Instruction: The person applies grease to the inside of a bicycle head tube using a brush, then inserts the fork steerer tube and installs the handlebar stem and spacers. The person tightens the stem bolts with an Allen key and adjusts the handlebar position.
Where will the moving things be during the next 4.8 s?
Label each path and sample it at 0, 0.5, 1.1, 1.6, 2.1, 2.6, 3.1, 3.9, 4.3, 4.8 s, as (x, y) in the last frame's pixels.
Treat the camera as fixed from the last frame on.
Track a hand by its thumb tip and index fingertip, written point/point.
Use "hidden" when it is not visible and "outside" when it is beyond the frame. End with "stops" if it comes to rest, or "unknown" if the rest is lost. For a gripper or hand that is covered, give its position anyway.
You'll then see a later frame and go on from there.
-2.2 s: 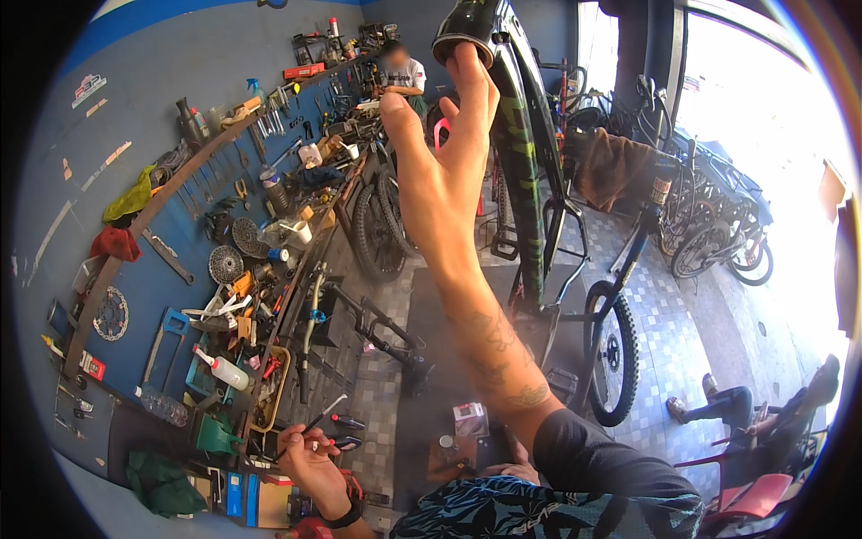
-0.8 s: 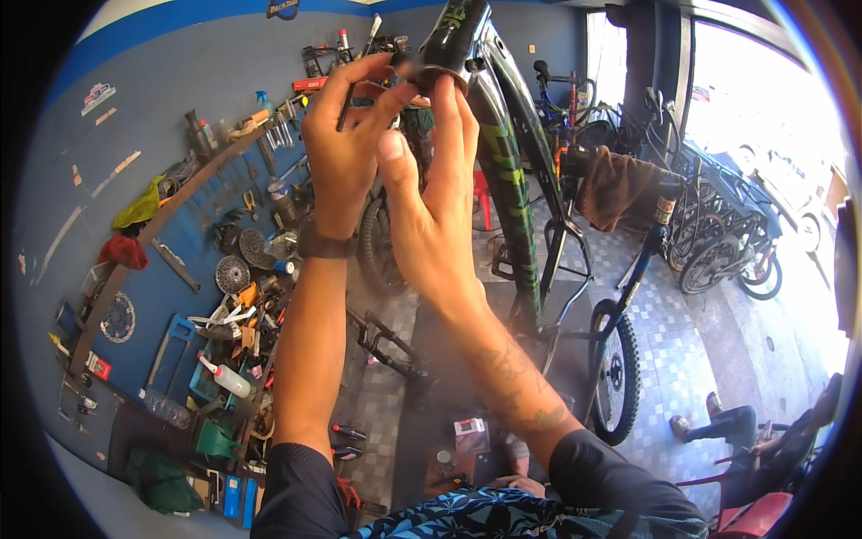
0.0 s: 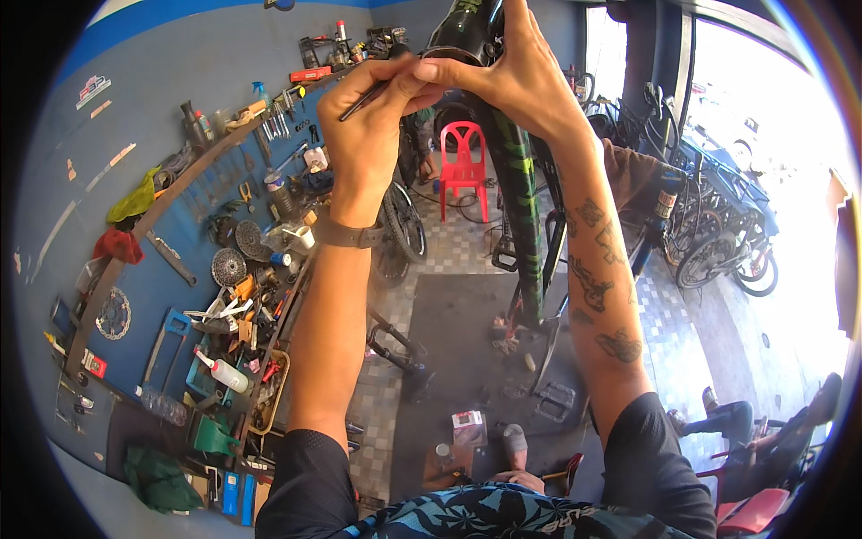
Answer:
thin black-handled brush: (370, 96) (382, 111) (350, 448) (356, 520) (397, 448) (449, 395) (460, 350) (434, 155) (443, 175) (398, 127)
small round grease jar: (442, 450) (442, 450) (442, 450) (442, 450) (435, 438) (465, 352) (474, 329) (504, 282) stops
left hand: (420, 69)/(421, 60) (431, 75)/(427, 69) (354, 111)/(347, 98) (350, 517)/(357, 517) (397, 456)/(394, 448) (451, 385)/(452, 367) (463, 373)/(465, 356) (417, 176)/(448, 134) (428, 149)/(451, 120) (423, 105)/(412, 76)
right hand: (424, 74)/outside (465, 93)/outside (525, 108)/(563, 56) (468, 477)/(470, 455) (430, 446)/(430, 426) (480, 368)/(449, 335) (490, 352)/(453, 314) (512, 315)/(487, 257) (511, 317)/(483, 261) (516, 320)/(485, 268)

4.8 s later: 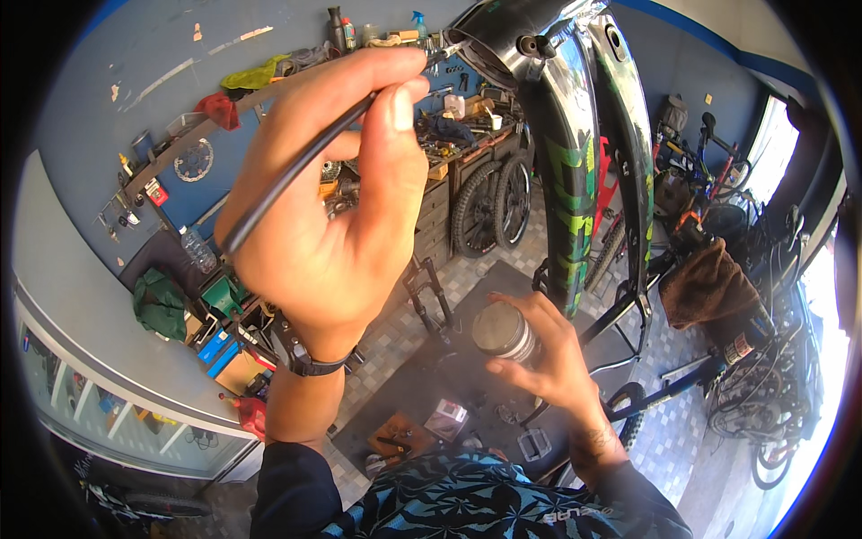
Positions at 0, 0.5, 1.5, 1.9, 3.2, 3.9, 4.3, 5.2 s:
thin black-handled brush: (343, 121) (318, 68) (365, 63) (324, 92) (446, 198) (429, 156) (350, 61) (316, 211)
small round grease jar: (502, 331) (509, 334) (513, 342) (514, 342) (515, 346) (521, 346) (524, 342) (449, 297)
left hand: (389, 98)/(392, 57) (355, 51)/(378, 39) (335, 51)/(370, 43) (352, 79)/(361, 55) (452, 140)/(448, 111) (439, 109)/(430, 78) (332, 48)/(344, 49) (311, 206)/(318, 207)
right hand: (490, 370)/(499, 301) (494, 374)/(506, 307) (496, 380)/(508, 307) (495, 380)/(511, 307) (498, 386)/(508, 310) (502, 388)/(515, 312) (504, 385)/(520, 305) (446, 332)/(486, 261)

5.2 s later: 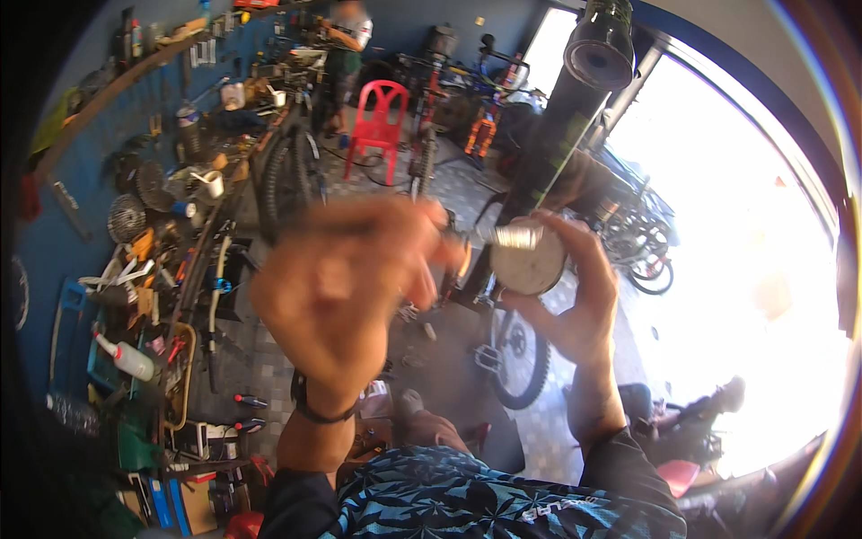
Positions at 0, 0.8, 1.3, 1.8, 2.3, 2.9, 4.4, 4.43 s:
thin black-handled brush: (418, 229) (518, 38) (493, 31) (495, 36) (503, 65) (536, 91) (491, 205) (493, 180)
small round grease jar: (528, 257) (630, 228) (622, 234) (607, 234) (618, 241) (631, 246) (555, 244) (547, 236)
left hand: (403, 226)/(408, 224) (537, 19)/(534, 35) (536, 35)/(521, 31) (534, 32)/(526, 32) (506, 47)/(526, 62) (505, 79)/(539, 88) (514, 253)/(517, 212) (510, 237)/(514, 198)
right hand: (505, 293)/(540, 215) (593, 259)/(640, 195) (586, 266)/(632, 203) (576, 264)/(620, 203) (583, 271)/(628, 211) (594, 278)/(639, 217) (532, 283)/(572, 215) (524, 282)/(561, 213)

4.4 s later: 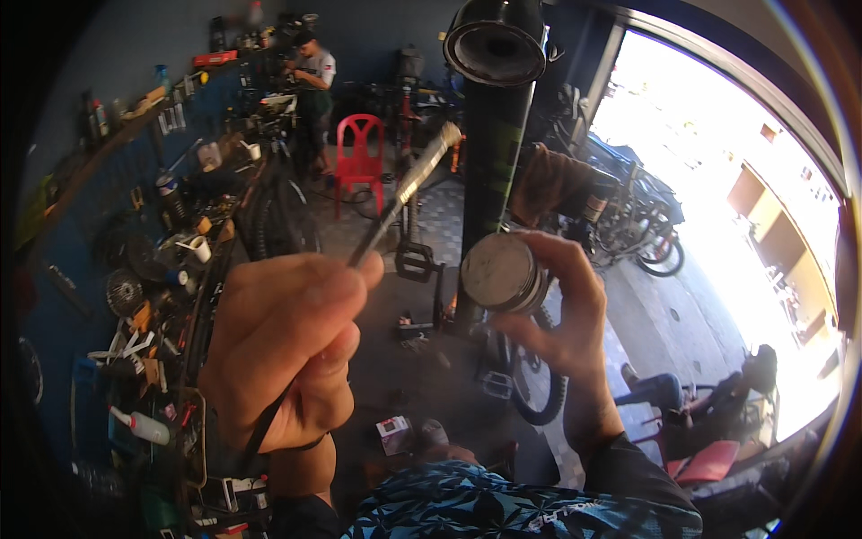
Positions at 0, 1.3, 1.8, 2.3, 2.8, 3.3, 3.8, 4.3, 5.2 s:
thin black-handled brush: (358, 259) (429, 183) (457, 177) (501, 181) (410, 199) (466, 177) (472, 196) (416, 123) (452, 181)
small round grease jar: (504, 272) (354, 360) (358, 356) (357, 358) (363, 356) (365, 355) (365, 352) (367, 349) (387, 352)
left hand: (401, 320)/(382, 280) (402, 252)/(468, 188) (460, 215)/(455, 162) (484, 234)/(525, 163) (364, 239)/(470, 175) (502, 197)/(466, 121) (483, 219)/(475, 157) (521, 156)/(345, 59) (489, 157)/(425, 75)
right hand: (485, 329)/(516, 242) (368, 389)/(337, 336) (377, 384)/(344, 332) (377, 386)/(343, 336) (380, 384)/(349, 335) (384, 382)/(352, 333) (384, 379)/(352, 330) (385, 380)/(356, 328) (400, 385)/(380, 330)

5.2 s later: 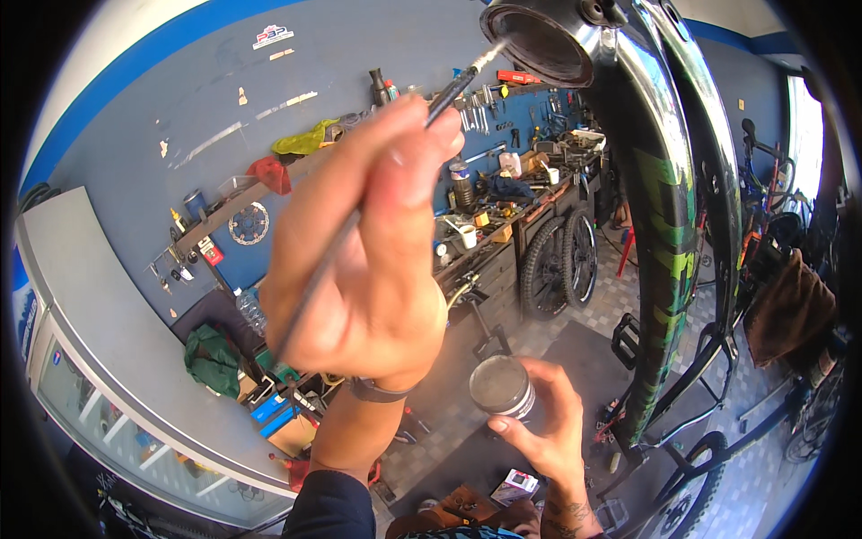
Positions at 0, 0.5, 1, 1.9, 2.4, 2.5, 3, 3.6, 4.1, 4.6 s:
thin black-handled brush: (384, 182) (472, 193) (482, 203) (530, 161) (472, 190) (440, 228) (459, 293) (458, 136) (489, 176) (444, 165)
small round grease jar: (502, 388) (505, 393) (511, 384) (567, 398) (679, 289) (669, 293) (665, 304) (679, 316) (679, 326) (667, 316)
left hand: (396, 158)/(385, 97) (456, 259)/(434, 160) (454, 261)/(458, 179) (473, 172)/(517, 153) (417, 183)/(454, 168) (419, 221)/(445, 202) (508, 285)/(509, 243) (403, 156)/(448, 125) (484, 191)/(488, 146) (440, 161)/(454, 133)
right hand: (485, 421)/(514, 367) (489, 426)/(518, 370) (485, 417)/(524, 363) (531, 424)/(609, 378) (642, 340)/(725, 235) (640, 341)/(712, 233) (628, 355)/(704, 254) (630, 366)/(719, 266) (629, 373)/(721, 281) (622, 367)/(705, 270)

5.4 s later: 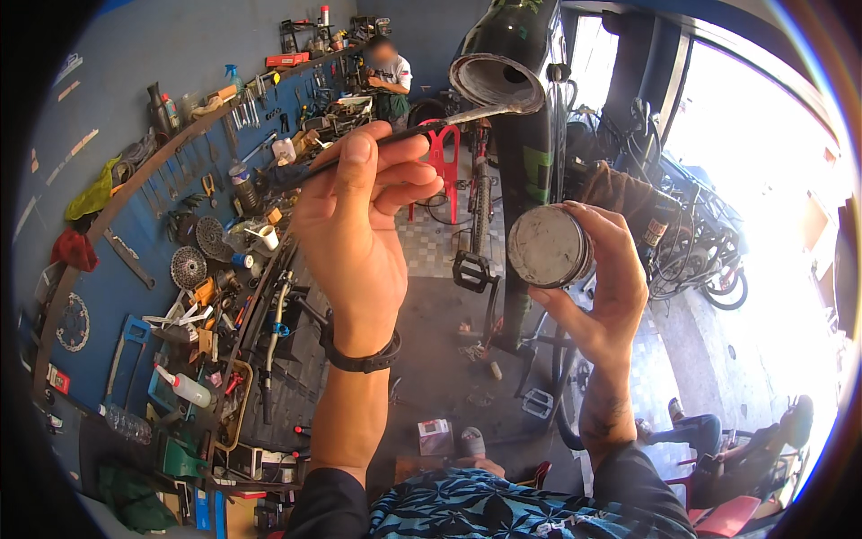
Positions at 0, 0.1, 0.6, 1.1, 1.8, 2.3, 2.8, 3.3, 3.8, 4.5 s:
thin black-handled brush: (397, 137) (391, 140) (365, 181) (354, 179) (389, 180) (369, 196) (431, 225) (393, 188) (391, 179) (368, 213)
small round grease jar: (550, 247) (548, 246) (542, 248) (536, 252) (531, 254) (530, 253) (536, 254) (540, 254) (540, 255) (530, 249)
left hand: (351, 141)/(382, 125) (351, 141)/(377, 127) (377, 176)/(371, 144) (365, 184)/(367, 151) (385, 193)/(398, 163) (366, 187)/(360, 152) (433, 204)/(428, 175) (413, 166)/(418, 135) (378, 174)/(376, 126) (371, 200)/(357, 144)
right hand: (529, 291)/(568, 210) (528, 291)/(567, 210) (524, 293)/(560, 211) (518, 299)/(554, 214) (514, 302)/(550, 215) (512, 301)/(548, 213) (516, 302)/(554, 216) (520, 301)/(557, 216) (520, 300)/(557, 214) (510, 296)/(549, 207)

